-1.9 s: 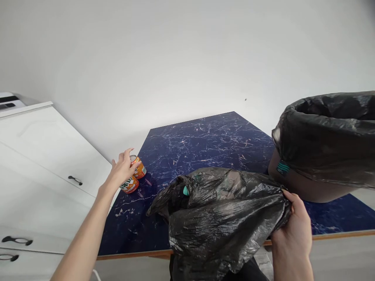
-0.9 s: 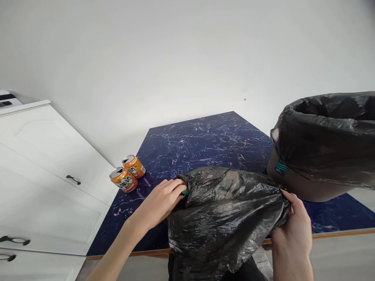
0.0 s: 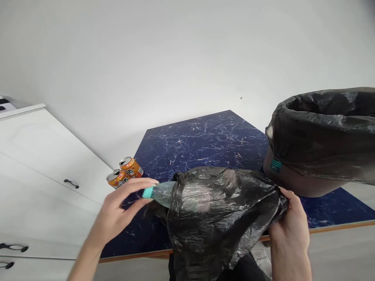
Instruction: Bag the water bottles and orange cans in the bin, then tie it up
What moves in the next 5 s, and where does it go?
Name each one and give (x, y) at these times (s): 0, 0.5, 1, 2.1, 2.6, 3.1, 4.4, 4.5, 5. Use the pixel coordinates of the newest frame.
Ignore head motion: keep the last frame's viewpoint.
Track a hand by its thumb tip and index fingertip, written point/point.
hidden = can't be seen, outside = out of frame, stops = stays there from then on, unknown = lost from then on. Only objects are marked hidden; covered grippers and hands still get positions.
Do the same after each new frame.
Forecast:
water bottle with teal cap: (175, 195) (121, 175) (140, 161) stops
water bottle with teal cap: hidden hidden hidden hidden hidden hidden (168, 204) (165, 205) (102, 196)
left hand: (148, 197)/(153, 187) (100, 164)/(83, 152) (132, 146)/(124, 141) (186, 209)/(195, 206) unknown

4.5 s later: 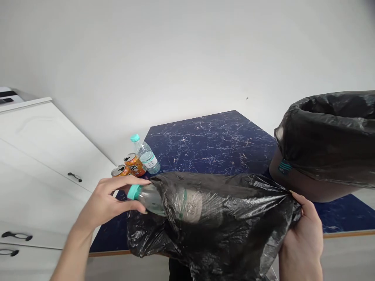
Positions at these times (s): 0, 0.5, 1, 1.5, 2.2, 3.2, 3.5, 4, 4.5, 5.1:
black plastic bag: (221, 222) (222, 222) (221, 222) (221, 222) (223, 222) (226, 211) (226, 213) (223, 222) (210, 225) (214, 218)
water bottle with teal cap: (170, 201) (109, 189) (125, 178) (136, 170) (134, 167) stops
left hand: (147, 207)/(146, 186) (55, 180)/(67, 177) unknown
right hand: (287, 192)/(291, 189) (287, 192)/(290, 189) (287, 192)/(290, 188) (286, 192)/(289, 188) (286, 193)/(289, 190) (288, 192)/(294, 194) (287, 193)/(294, 198) (302, 193)/(316, 199) (251, 216)/(246, 202) (243, 205)/(232, 190)

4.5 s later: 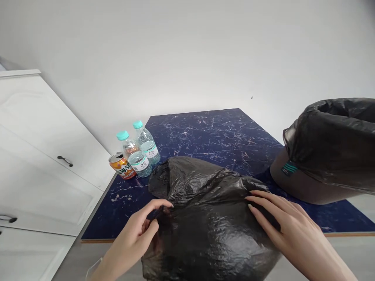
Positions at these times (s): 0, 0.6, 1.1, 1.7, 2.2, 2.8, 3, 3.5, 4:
black plastic bag: (211, 219) (216, 212) (209, 195) (202, 168) (199, 162) (202, 154) (206, 158) (201, 161) (190, 162)
left hand: (160, 219)/(166, 204) (207, 208)/(210, 188) (208, 191)/(205, 165) (188, 169)/(192, 159) (175, 167)/(182, 161) (170, 162)/(174, 153) (177, 171)/(178, 156) (179, 168)/(186, 167) unknown
right hand: (253, 212)/(247, 198) (247, 201)/(236, 185) (228, 192)/(225, 170) (218, 159)/(216, 149) (219, 173)/(215, 159) (230, 153)/(224, 157) (229, 149)/(229, 157) (223, 165)/(218, 166) (223, 167)/(217, 162)

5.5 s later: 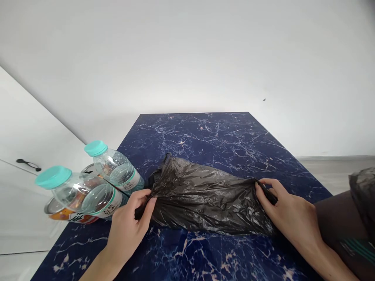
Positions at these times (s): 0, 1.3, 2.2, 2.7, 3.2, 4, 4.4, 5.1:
black plastic bag: (205, 197) (204, 204) (207, 203) (211, 201) (223, 217) (217, 223) (216, 223) (207, 227)
left hand: (156, 199)/(152, 191) (178, 218)/(183, 190) (179, 221)/(179, 208) (183, 229)/(190, 204) (179, 273)/(196, 227) (181, 223)/(178, 200) (179, 224)/(178, 199) (167, 218)/(172, 194)
right hand: (258, 187)/(261, 183) (228, 215)/(218, 189) (236, 201)/(230, 182) (231, 224)/(222, 211) (227, 260)/(207, 226) outside/(204, 223) outside/(202, 222) (246, 252)/(213, 212)

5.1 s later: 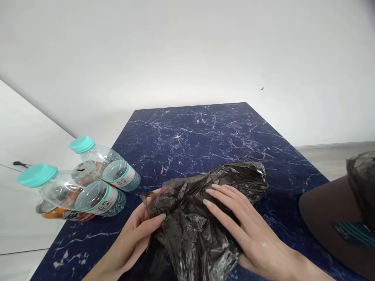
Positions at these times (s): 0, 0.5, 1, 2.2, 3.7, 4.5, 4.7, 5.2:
black plastic bag: (202, 219) (193, 224) (201, 233) (216, 216) (242, 156) (266, 146) stops
left hand: (160, 212)/(166, 189) (140, 189)/(157, 190) (174, 214)/(181, 203) (176, 216)/(168, 239) (169, 214)/(166, 192) (171, 218)/(170, 200) (172, 221)/(172, 202) (176, 221)/(176, 204)
right hand: (242, 241)/(206, 204) (229, 238)/(202, 207) (238, 267)/(205, 219) unknown

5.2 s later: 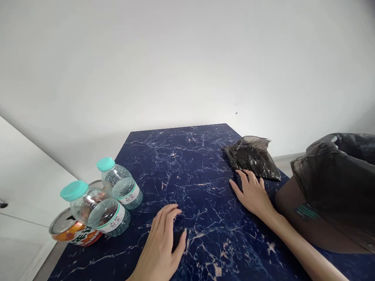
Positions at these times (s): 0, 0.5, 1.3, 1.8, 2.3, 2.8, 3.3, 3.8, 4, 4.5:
left hand: (183, 229)/(183, 212) (187, 225)/(188, 201) (203, 196)/(192, 179) (203, 202)/(195, 182) (204, 204)/(195, 182) (202, 203)/(195, 181) (200, 199)/(198, 179) (200, 199)/(199, 179) (200, 200)/(198, 180) (200, 201)/(198, 182)
right hand: (233, 181)/(237, 172) (228, 185)/(225, 178) (218, 197)/(209, 185) (217, 197)/(209, 187) (216, 197)/(208, 185) (217, 198)/(207, 184) (215, 198)/(208, 181) (215, 199)/(208, 180) (215, 199)/(208, 183) (216, 199)/(209, 184)

